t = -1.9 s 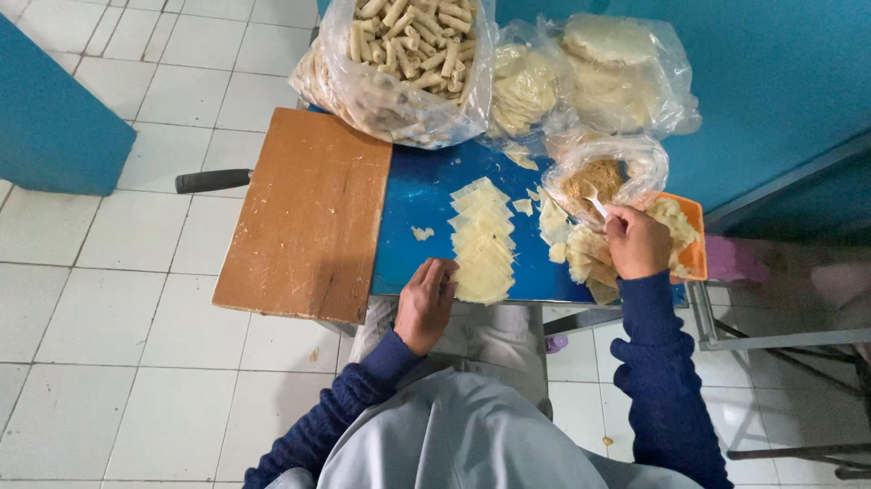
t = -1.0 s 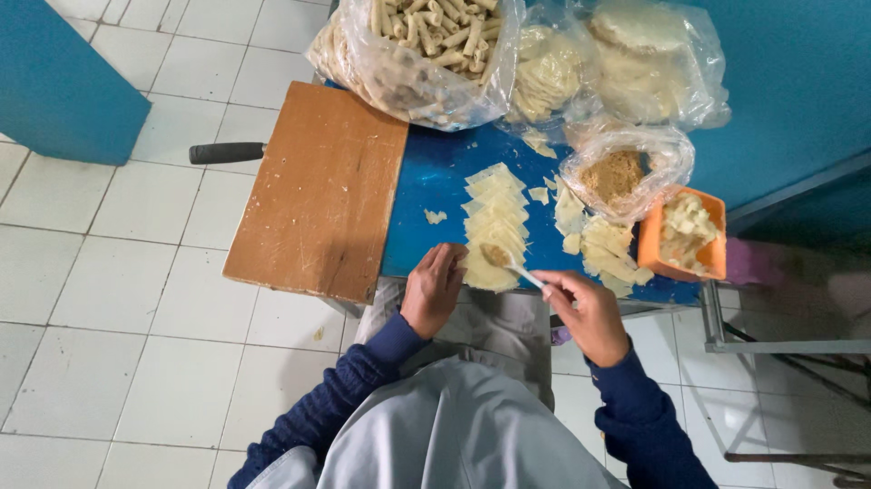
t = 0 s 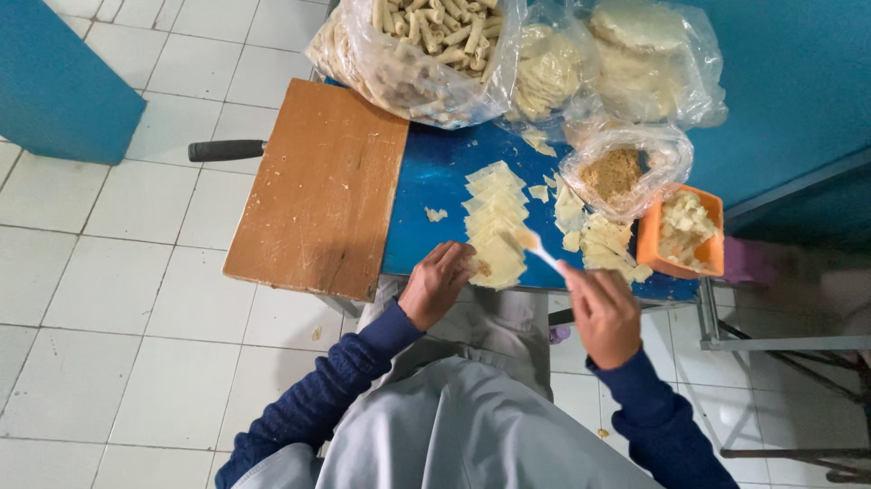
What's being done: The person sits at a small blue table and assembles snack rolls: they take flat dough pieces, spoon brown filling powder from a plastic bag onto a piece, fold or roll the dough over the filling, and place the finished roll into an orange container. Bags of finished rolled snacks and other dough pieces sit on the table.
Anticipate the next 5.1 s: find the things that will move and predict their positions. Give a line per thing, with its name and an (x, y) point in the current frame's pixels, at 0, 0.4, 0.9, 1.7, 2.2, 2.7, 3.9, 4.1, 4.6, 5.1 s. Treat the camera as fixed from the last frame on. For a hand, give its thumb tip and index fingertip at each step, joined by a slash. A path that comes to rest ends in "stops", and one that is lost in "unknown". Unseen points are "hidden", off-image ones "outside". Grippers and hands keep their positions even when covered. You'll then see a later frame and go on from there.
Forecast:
white plastic spoon: (540, 251) (629, 183) (618, 199) stops
thin pale dough wrapper: (495, 269) (495, 269) (493, 270) (488, 264) (485, 262) (485, 259) (496, 242) (488, 231) hidden hidden
left hand: (470, 273)/(470, 254) (473, 282)/(473, 259) (470, 279)/(473, 257) (473, 265)/(474, 262) (480, 271)/(476, 261) (479, 257)/(476, 255) (487, 303)/(490, 265) (489, 302)/(492, 264) (486, 305)/(496, 269) (480, 289)/(478, 263)
right hand: (576, 283)/(567, 262) (622, 201)/(626, 176) (512, 295)/(511, 281) (496, 264)/(496, 258) (487, 267)/(490, 260) (489, 262)/(492, 255) (500, 246)/(488, 208) (492, 227)/(484, 191) (630, 179)/(630, 176) (635, 216)/(634, 206)

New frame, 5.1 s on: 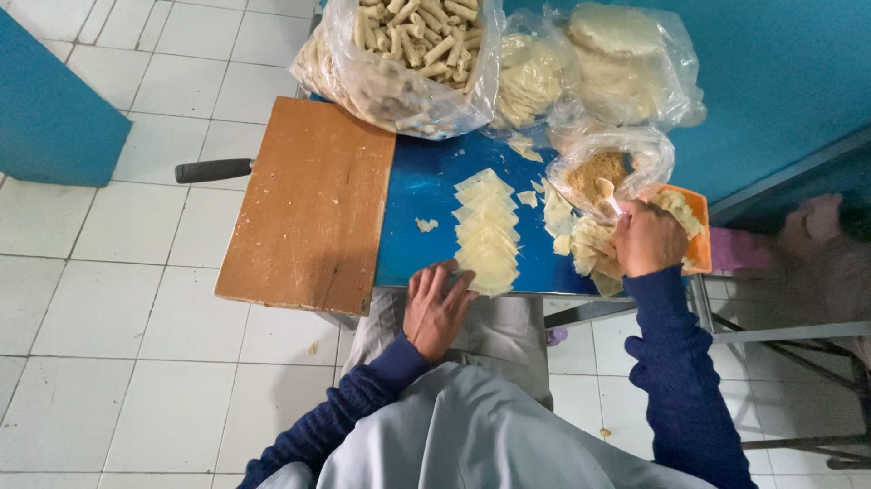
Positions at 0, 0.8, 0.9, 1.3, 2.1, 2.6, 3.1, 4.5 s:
white plastic spoon: (611, 200) (603, 207) (580, 228) (504, 276) (519, 266) (609, 186) stops
left hand: (475, 296)/(471, 271) (466, 282)/(456, 274) (464, 284)/(456, 276) (465, 277)/(460, 274) (476, 281)/(470, 270) (478, 293)/(477, 273) (472, 287)/(475, 273) (481, 277)/(479, 270)
right hand: (623, 217)/(622, 207) (626, 230)/(621, 215) (604, 244)/(597, 231) (533, 288)/(522, 276) (554, 279)/(538, 267) (636, 204)/(639, 183) (523, 295)/(521, 279) (494, 277)/(492, 266)

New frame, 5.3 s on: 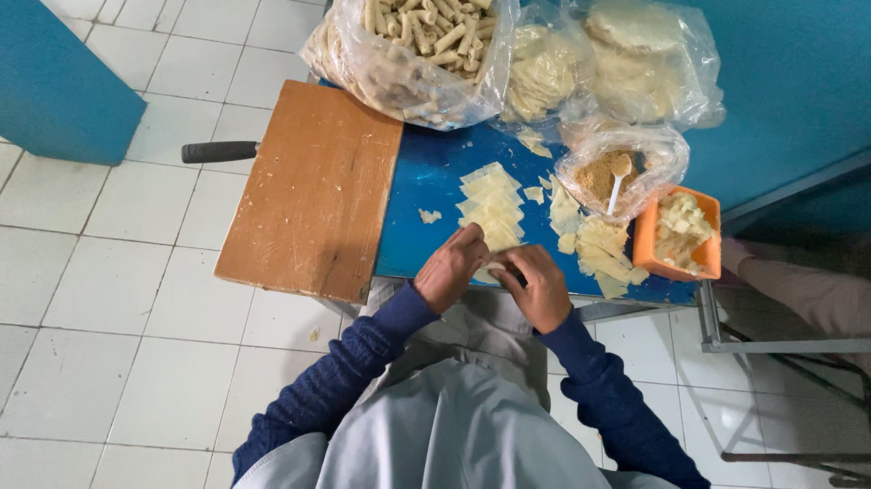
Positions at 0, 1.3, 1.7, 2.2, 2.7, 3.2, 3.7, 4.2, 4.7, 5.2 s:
white plastic spoon: (616, 185) (616, 185) (617, 182) (618, 179) (621, 188) (607, 199) (552, 244) (515, 269) (543, 261) (615, 184)
thin pale dough wrapper: (491, 262) (493, 236) hidden hidden hidden hidden hidden hidden hidden hidden
left hand: (486, 259)/(484, 257) (487, 302)/(493, 268) (489, 305)/(496, 269) (488, 304)/(497, 268) (487, 304)/(498, 269) (486, 303)/(496, 272) (469, 273)/(457, 258) (462, 269)/(454, 263) (460, 266)/(454, 264) (469, 277)/(472, 266)
right hand: (496, 269)/(497, 258) (498, 241)/(491, 201) (591, 114)/(590, 82) (608, 205)/(627, 197) (627, 211)/(632, 199) (620, 218)/(619, 206) (576, 272)/(569, 254) (549, 296)/(533, 272) (581, 286)/(568, 269) (555, 254)/(550, 244)

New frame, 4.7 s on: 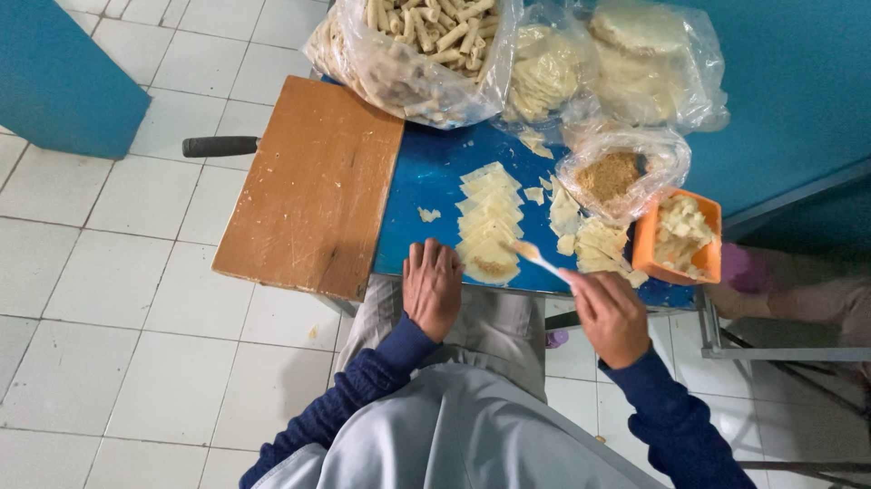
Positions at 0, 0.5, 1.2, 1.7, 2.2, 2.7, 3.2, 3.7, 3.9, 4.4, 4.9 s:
white plastic spoon: (542, 262) (616, 186) stops
left hand: (459, 266)/(453, 264) (467, 277)/(470, 266) (473, 265)/(473, 254) (484, 286)/(484, 262) (478, 260)/(486, 256) (484, 264)/(484, 262) (486, 268)/(486, 260) (486, 271)/(486, 261) (484, 261)/(484, 258) (484, 255)/(483, 256) (482, 254)/(483, 255)
right hand: (579, 288)/(567, 271) (554, 256)/(549, 245) (516, 279)/(510, 260) (509, 269)/(501, 260) (511, 265)/(503, 253) (506, 267)/(503, 257) (498, 265)/(499, 257) (497, 268)/(502, 259) (502, 268)/(501, 259) (494, 273)/(499, 261) (501, 268)/(501, 259)

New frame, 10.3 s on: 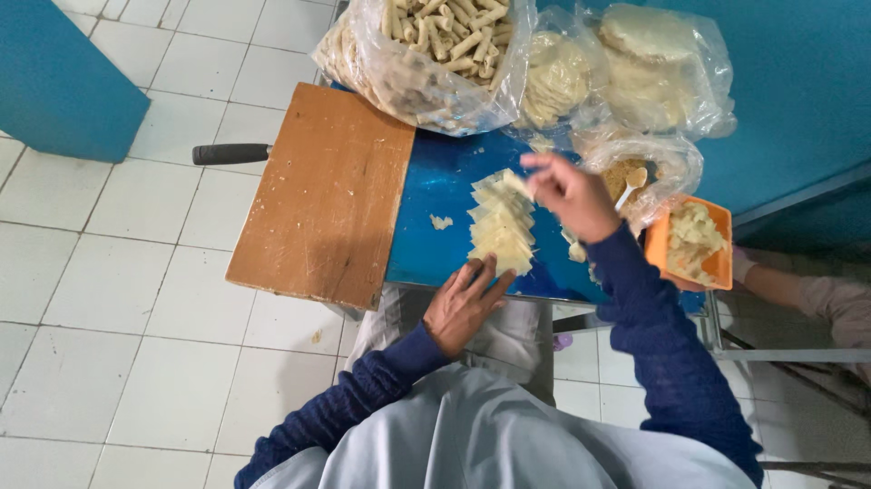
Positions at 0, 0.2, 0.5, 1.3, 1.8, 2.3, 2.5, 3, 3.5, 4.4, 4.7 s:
white plastic spoon: (627, 190) (626, 193) (624, 196) (640, 179) (638, 197) (617, 206) (624, 205) (622, 212) (536, 265) (622, 227) (627, 187)
left hand: (498, 306)/(512, 270) (498, 304)/(512, 270) (495, 302)/(512, 269) (493, 302)/(511, 269) (492, 302)/(510, 271) (479, 271)/(465, 255) (477, 268)/(468, 256) (479, 263)/(473, 261) (477, 264)/(470, 252) (485, 281)/(488, 251) (486, 263)/(490, 249)
right hand: (527, 182)/(522, 153) (607, 110)/(606, 74) (622, 196)/(629, 194) (641, 195)/(649, 188) (642, 230)/(645, 216) (630, 231)/(629, 217) (638, 233)/(635, 221) (639, 240)/(638, 227) (570, 288)/(560, 272) (646, 264)/(644, 242) (607, 236)/(602, 219)

